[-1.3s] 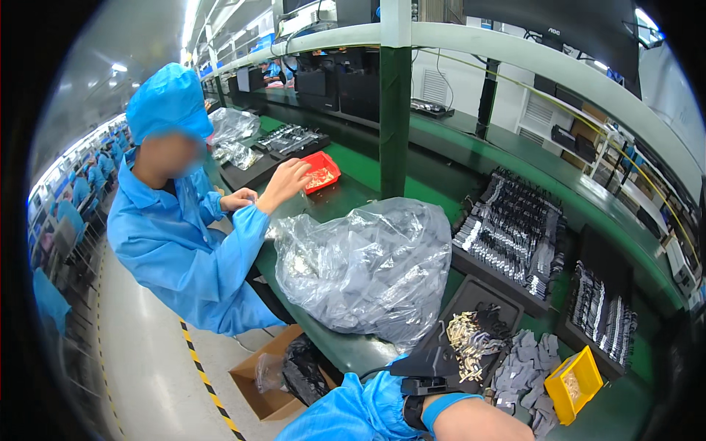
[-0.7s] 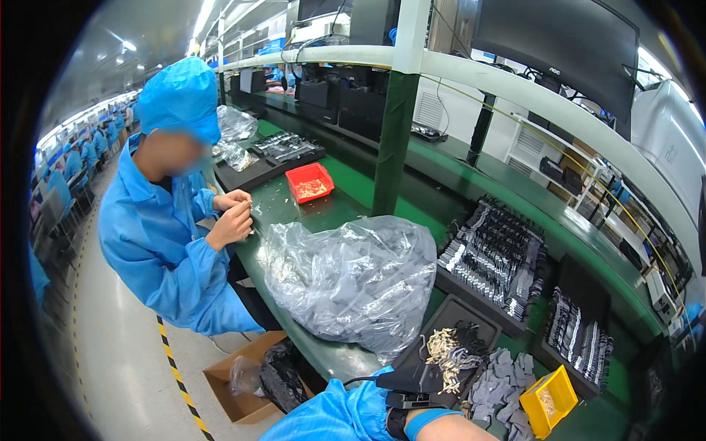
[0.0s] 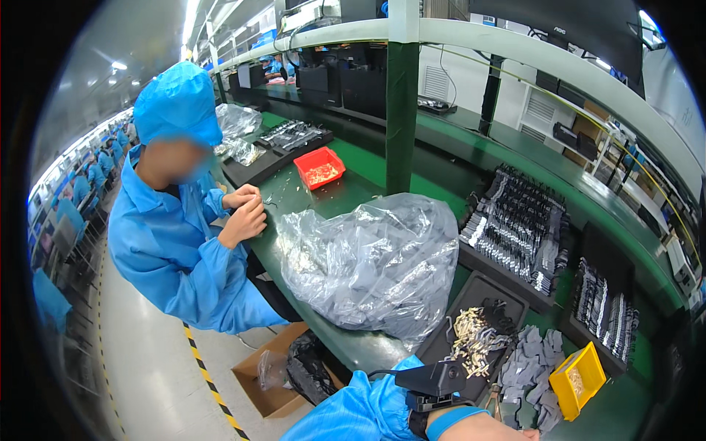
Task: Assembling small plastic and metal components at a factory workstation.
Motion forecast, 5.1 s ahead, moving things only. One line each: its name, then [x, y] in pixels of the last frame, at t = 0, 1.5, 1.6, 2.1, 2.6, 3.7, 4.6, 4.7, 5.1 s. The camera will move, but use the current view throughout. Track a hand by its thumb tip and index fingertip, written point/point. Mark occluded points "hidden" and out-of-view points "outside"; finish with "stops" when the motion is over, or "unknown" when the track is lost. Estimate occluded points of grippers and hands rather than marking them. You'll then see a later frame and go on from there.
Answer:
gray-covered flex cable assembly: hidden hidden hidden [558, 416] [549, 408] [545, 406] [595, 372] [615, 333] [601, 328]
left hand: outside [541, 425]/[543, 416] [542, 416]/[552, 404] [552, 418]/[547, 406] [548, 400]/[533, 407] [542, 384]/[544, 393] [533, 389]/[527, 409] [532, 398]/[525, 414] [533, 404]/[526, 414]
right hand: [521, 432]/[518, 436] [525, 431]/[521, 434] [526, 432]/[521, 437] [554, 429]/[549, 432] [547, 428]/[546, 422] [571, 431]/[556, 428] [595, 377]/[600, 376] [618, 343]/[620, 339] [605, 330]/[605, 329]

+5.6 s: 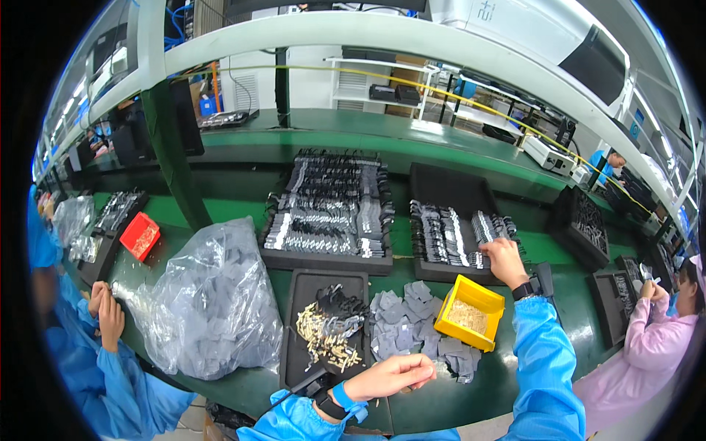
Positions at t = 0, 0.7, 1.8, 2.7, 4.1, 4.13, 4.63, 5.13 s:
left hand: [430, 371]/[430, 382] [363, 352]/[366, 348] unknown
right hand: [489, 253]/[484, 250] [434, 390]/[430, 387] outside outside/[366, 438] outside/[366, 438] outside/[365, 439] outside/[363, 438] [384, 410]/[378, 391]

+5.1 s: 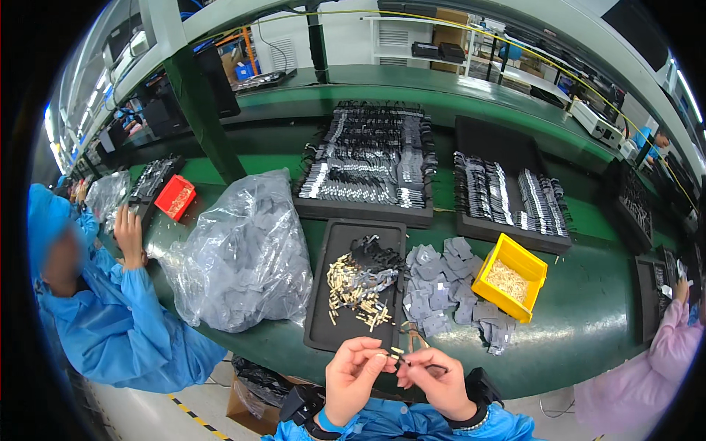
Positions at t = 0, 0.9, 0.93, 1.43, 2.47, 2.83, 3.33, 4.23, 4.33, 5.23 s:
thin black flex cable with metal tabs: [398, 356] [482, 310] [482, 310] [464, 300] [466, 301] [458, 296] [462, 301] [464, 300] [458, 299] [460, 295]
left hand: [379, 356]/[375, 342] [474, 316]/[474, 311] [475, 317]/[475, 311] [460, 306]/[462, 301] [457, 307]/[457, 298] [450, 302]/[456, 283] [457, 309]/[463, 301] [454, 307]/[459, 301] [453, 309]/[456, 301] [454, 306]/[457, 286]
right hand: [406, 377]/[403, 354] [487, 324]/[495, 314] [486, 322]/[495, 312] [509, 298]/[513, 295] [478, 301]/[478, 297] [529, 276]/[530, 274] [471, 312]/[476, 304] [473, 307]/[477, 301] [467, 308]/[470, 300] [521, 286]/[522, 281]

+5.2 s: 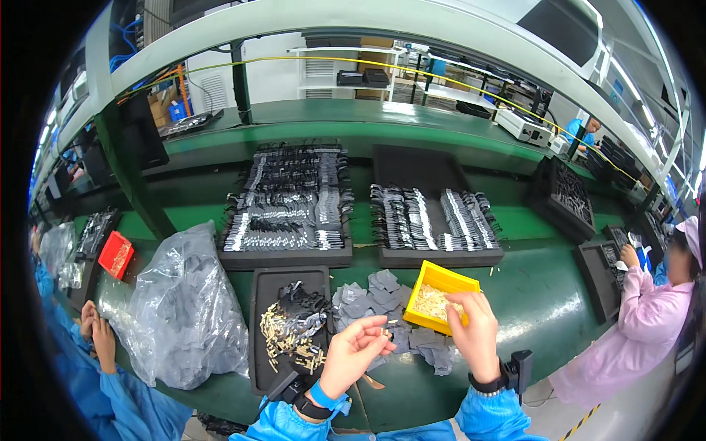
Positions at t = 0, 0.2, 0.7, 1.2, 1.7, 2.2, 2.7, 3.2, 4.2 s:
right hand: [452, 308]/[451, 304] [408, 341]/[410, 334] [405, 341]/[406, 337] [463, 300]/[463, 295] [400, 337]/[401, 329] [414, 331]/[416, 327] [460, 299]/[458, 292] [459, 295]/[458, 288] [399, 347]/[406, 344]

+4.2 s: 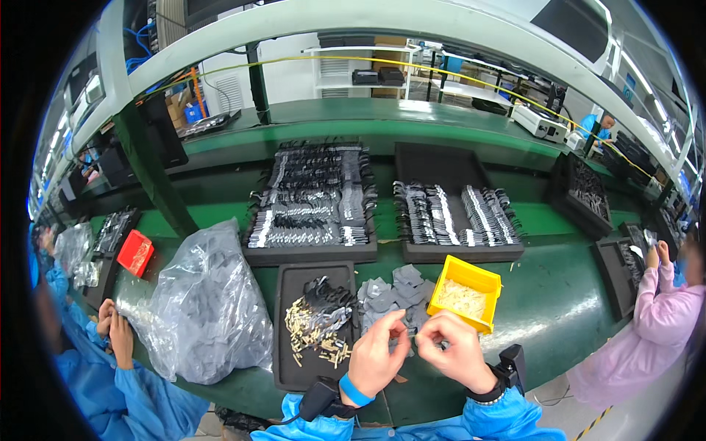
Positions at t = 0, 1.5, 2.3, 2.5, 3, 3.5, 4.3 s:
thin black flex cable with metal tabs: [411, 334] [444, 371] [452, 368] [454, 370] [421, 379] [405, 380] [402, 376]
flat gray plastic piece: hidden hidden hidden [395, 369] [387, 376] [388, 386] [374, 394]
left hand: [405, 335]/[401, 311] [400, 370]/[402, 346] [400, 348]/[408, 336] [390, 368]/[403, 357] [383, 378]/[383, 360] [381, 389]/[394, 369] [390, 389]/[389, 390]
right hand: [421, 340]/[429, 337] [443, 380]/[443, 381] [451, 376]/[452, 380] [452, 378]/[451, 383] [418, 392]/[415, 391] [404, 387]/[401, 387] [402, 389]/[401, 387]

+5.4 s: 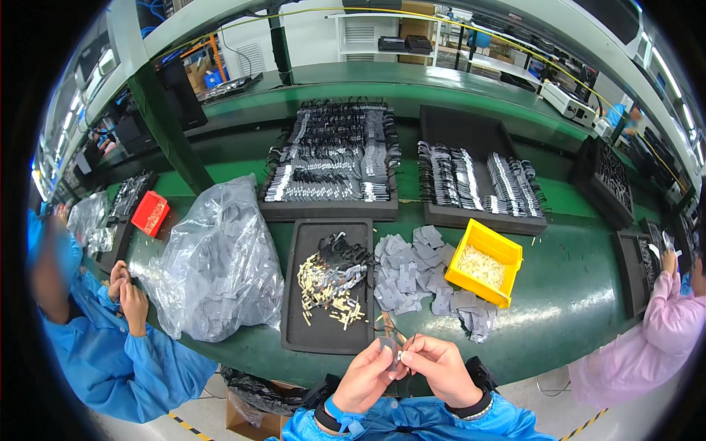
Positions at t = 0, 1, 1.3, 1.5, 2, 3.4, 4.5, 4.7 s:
thin black flex cable with metal tabs: [398, 356] [394, 366] [394, 367] [395, 367] [394, 368] [398, 371] [404, 367] [404, 367]
flat gray plastic piece: [389, 351] [388, 364] [388, 365] [388, 365] [389, 365] [392, 371] [398, 368] [398, 368]
right hand: [407, 355]/[404, 359] [400, 367]/[399, 372] [399, 367]/[398, 372] [399, 368]/[398, 372] [400, 368]/[399, 373] [399, 373]/[405, 378] [405, 371]/[413, 374] [406, 371]/[414, 372]

